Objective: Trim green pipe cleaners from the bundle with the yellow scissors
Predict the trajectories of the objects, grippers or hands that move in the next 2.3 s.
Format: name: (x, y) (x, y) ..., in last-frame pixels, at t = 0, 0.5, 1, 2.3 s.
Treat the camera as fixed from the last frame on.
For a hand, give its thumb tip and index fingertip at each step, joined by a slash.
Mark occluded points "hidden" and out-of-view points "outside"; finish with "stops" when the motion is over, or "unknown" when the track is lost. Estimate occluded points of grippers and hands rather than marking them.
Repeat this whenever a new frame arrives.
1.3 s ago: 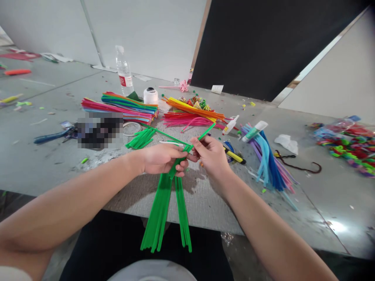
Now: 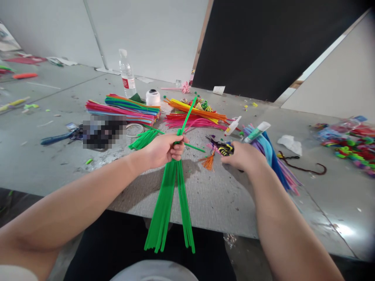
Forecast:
yellow and black scissors: (221, 147) (219, 142) (210, 148) (208, 152)
left hand: (182, 138)/(185, 142) (185, 136)/(188, 141) (189, 144)/(191, 150) (191, 146)/(189, 151)
right hand: (222, 156)/(230, 151) (227, 153)/(220, 139) (216, 159)/(211, 150) (208, 159)/(212, 160)

